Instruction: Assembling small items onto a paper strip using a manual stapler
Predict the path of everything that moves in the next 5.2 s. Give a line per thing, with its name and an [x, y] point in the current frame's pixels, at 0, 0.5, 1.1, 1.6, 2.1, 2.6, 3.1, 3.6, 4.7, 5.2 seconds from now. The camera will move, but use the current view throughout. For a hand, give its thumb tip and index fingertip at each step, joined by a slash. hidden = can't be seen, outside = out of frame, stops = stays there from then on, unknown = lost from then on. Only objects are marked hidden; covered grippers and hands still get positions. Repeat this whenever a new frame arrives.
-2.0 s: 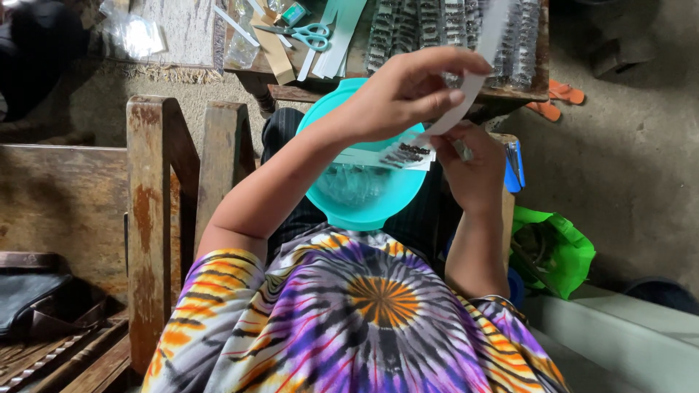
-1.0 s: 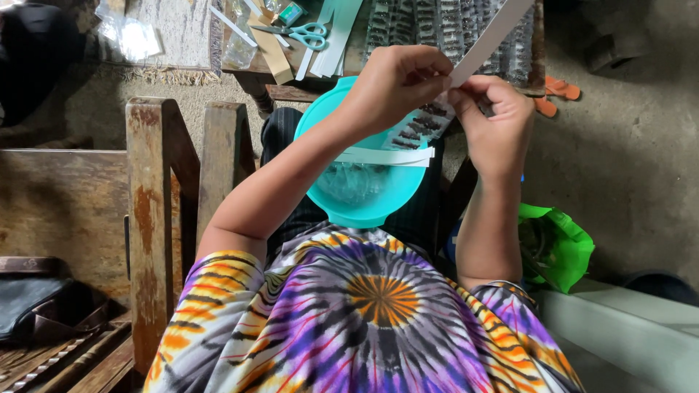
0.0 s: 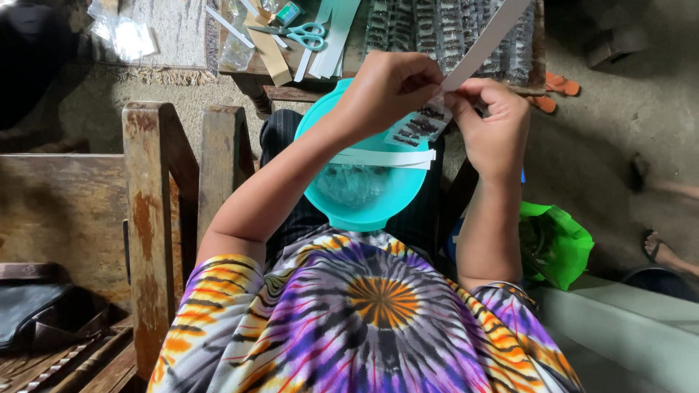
white paper strip with attached sachets: [457, 76] [454, 67] [446, 44] [445, 48] [464, 68] [461, 76] [475, 85] [475, 122] [413, 133] [394, 139]
blue stapler: [522, 176] [509, 160] [503, 153] [491, 103] [421, 114] [412, 113] [428, 114] [423, 116] [527, 153] [531, 151]
left hand: [435, 90]/[434, 91] [426, 87]/[427, 87] [409, 73]/[414, 70] [408, 80]/[413, 80] [415, 90]/[415, 91] [414, 91]/[415, 92] [417, 107]/[424, 96] [424, 138]/[428, 91] [373, 127]/[374, 134] [375, 133]/[378, 134]
right hand: [444, 93]/[449, 87] [484, 98]/[484, 87] [488, 154]/[514, 155] [480, 110]/[501, 83] [406, 124]/[433, 91] [405, 124]/[431, 84] [412, 124]/[433, 97] [416, 129]/[436, 104] [554, 151]/[526, 147] [560, 154]/[531, 144]

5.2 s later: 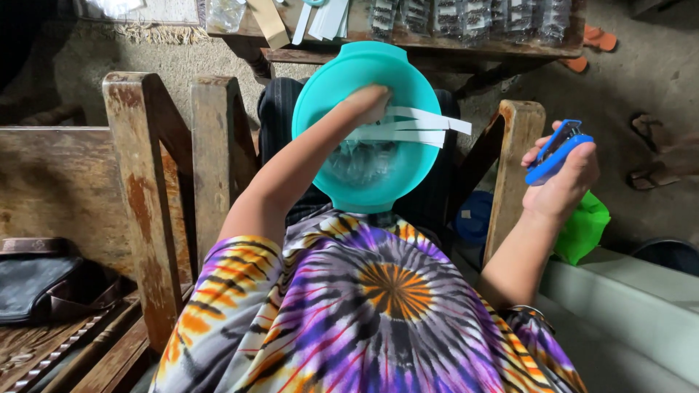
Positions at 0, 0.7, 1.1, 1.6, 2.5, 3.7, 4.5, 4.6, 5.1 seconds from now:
white paper strip with attached sachets: [402, 112] [387, 111] stops
blue stapler: [557, 152] [556, 149] [543, 141] [535, 141] [423, 152] [447, 191] [552, 151] [555, 151] [567, 165]
left hand: [381, 105]/[384, 106] outside outside outside [401, 167]/[407, 135] [426, 205]/[426, 186] [427, 159]/[425, 153] [429, 159]/[427, 153] [372, 129]/[393, 122]
right hand: [590, 149]/[557, 131] [544, 145]/[558, 156] [533, 140]/[555, 137] [529, 136]/[542, 144] [410, 158]/[424, 138] [416, 204]/[432, 187] [639, 164]/[602, 124] [646, 168]/[610, 124] [665, 192]/[628, 147]

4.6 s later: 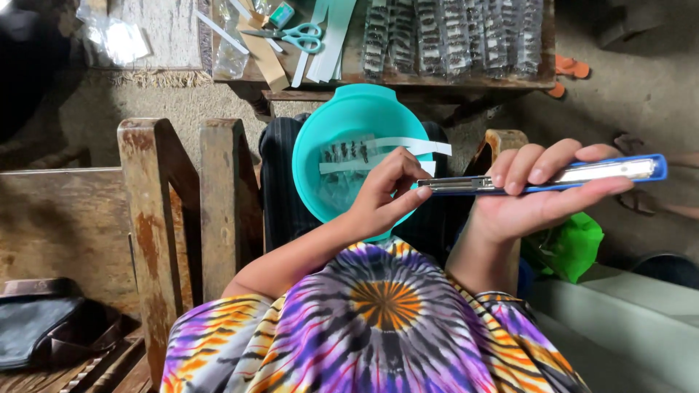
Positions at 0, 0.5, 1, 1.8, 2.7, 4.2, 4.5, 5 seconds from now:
blue stapler: [541, 178] [553, 190] [534, 186] [525, 189] [513, 197] [526, 191] [534, 194] [531, 195]
row of metal staples: hidden [373, 172] [370, 173] [382, 172] [419, 192] hidden hidden hidden
left hand: [428, 188]/[426, 182] [372, 161]/[391, 154] [367, 170]/[379, 162] [386, 178]/[384, 170] [414, 200]/[416, 188] [426, 201]/[433, 187] [421, 201]/[438, 193] [418, 214]/[434, 201]
right hand: [620, 191]/[585, 153] [639, 211]/[603, 172] [613, 196]/[581, 168] [585, 201]/[558, 170] [561, 212]/[538, 183] [586, 203]/[555, 174] [600, 208]/[565, 176] [600, 204]/[566, 172]

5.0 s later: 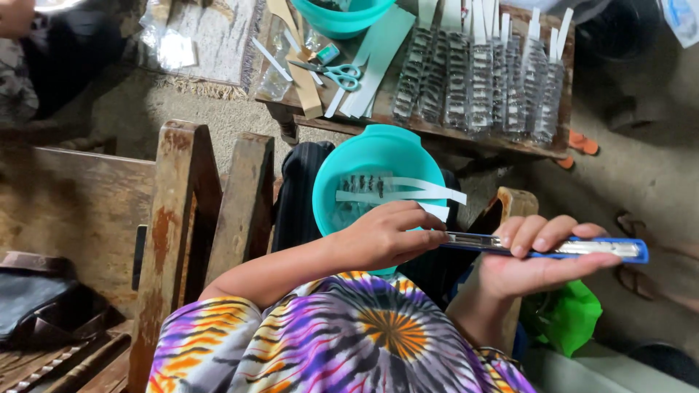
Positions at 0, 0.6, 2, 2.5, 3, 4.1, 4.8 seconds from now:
blue stapler: [543, 246] [531, 297] [424, 212] [476, 201] [534, 215] [528, 211] [531, 205]
left hand: [433, 247]/[450, 237] [430, 228]/[434, 214] [408, 209]/[410, 200] [410, 198]/[418, 181] [361, 130]/[367, 130] [368, 221]/[373, 216] [368, 234]/[377, 217]
right hand: [608, 264]/[578, 230] [587, 356]/[581, 300] [411, 219]/[424, 193] [453, 198]/[485, 176] [520, 198]/[545, 196] [532, 213]/[553, 213] [539, 217]/[561, 214]

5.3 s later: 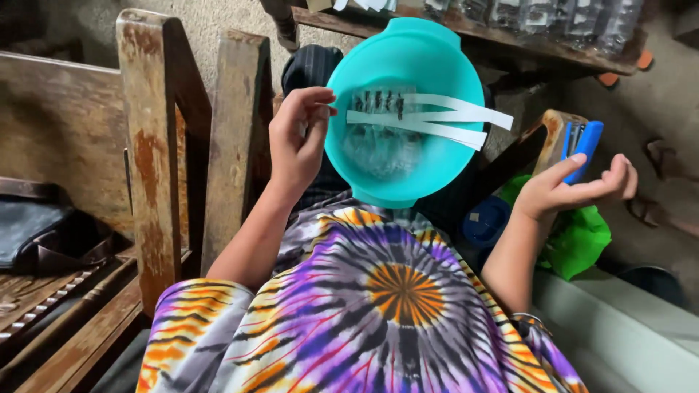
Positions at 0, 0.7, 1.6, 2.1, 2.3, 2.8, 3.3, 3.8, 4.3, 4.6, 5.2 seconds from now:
small clear sachet of dark bits: hidden hidden [379, 118] [380, 133] [400, 122] [437, 65] [429, 71] [431, 98] [420, 98] [416, 97] [418, 110]
left hand: [322, 106]/[332, 96] [321, 115]/[326, 101] [382, 141]/[377, 90] [385, 146]/[391, 118] [388, 121]/[390, 91] [427, 73]/[428, 33] [423, 82]/[422, 52] [426, 90]/[427, 80] [401, 96]/[415, 83] [404, 108]/[409, 91] [403, 109]/[409, 106]
right hand: [589, 161]/[619, 159] [404, 119]/[408, 97] [401, 111]/[396, 113] [388, 142]/[392, 134] [408, 130]/[420, 92] [472, 62]/[462, 56] [443, 69]/[448, 55] [443, 95]/[444, 94] [436, 97]/[442, 82] [427, 101]/[426, 92] [427, 115]/[424, 108]

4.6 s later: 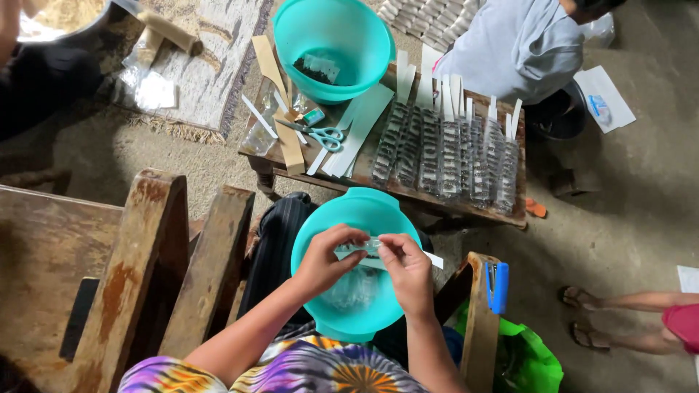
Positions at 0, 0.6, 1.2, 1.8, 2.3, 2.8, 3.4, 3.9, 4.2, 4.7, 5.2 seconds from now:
white paper strip with attached sachets: [371, 249] [371, 249] [371, 249] [371, 249] [371, 249] [388, 258] [396, 250] [391, 236] [389, 239] [427, 260] [434, 270]
small clear sachet of dark bits: [372, 245] [375, 254] [382, 275] [456, 292] [436, 260] [437, 243] [429, 239] [409, 252] [407, 256] [415, 274] [415, 277]
left hand: [364, 252]/[367, 241] [363, 252]/[367, 251] [376, 274]/[380, 273] [324, 253]/[332, 248] [306, 247]/[313, 244] [330, 240]/[334, 231] [374, 238]/[369, 242] [388, 227]/[379, 201] [389, 227]/[369, 204] [411, 266]/[430, 250] [394, 268]/[440, 252]
right hand: [381, 247]/[380, 241] [382, 258]/[378, 253] [385, 276]/[387, 275] [465, 296]/[468, 300] [446, 263]/[447, 262] [450, 244]/[451, 243] [449, 238]/[449, 242] [424, 249]/[424, 250] [421, 252]/[428, 243] [419, 254]/[426, 254] [428, 256]/[428, 258]

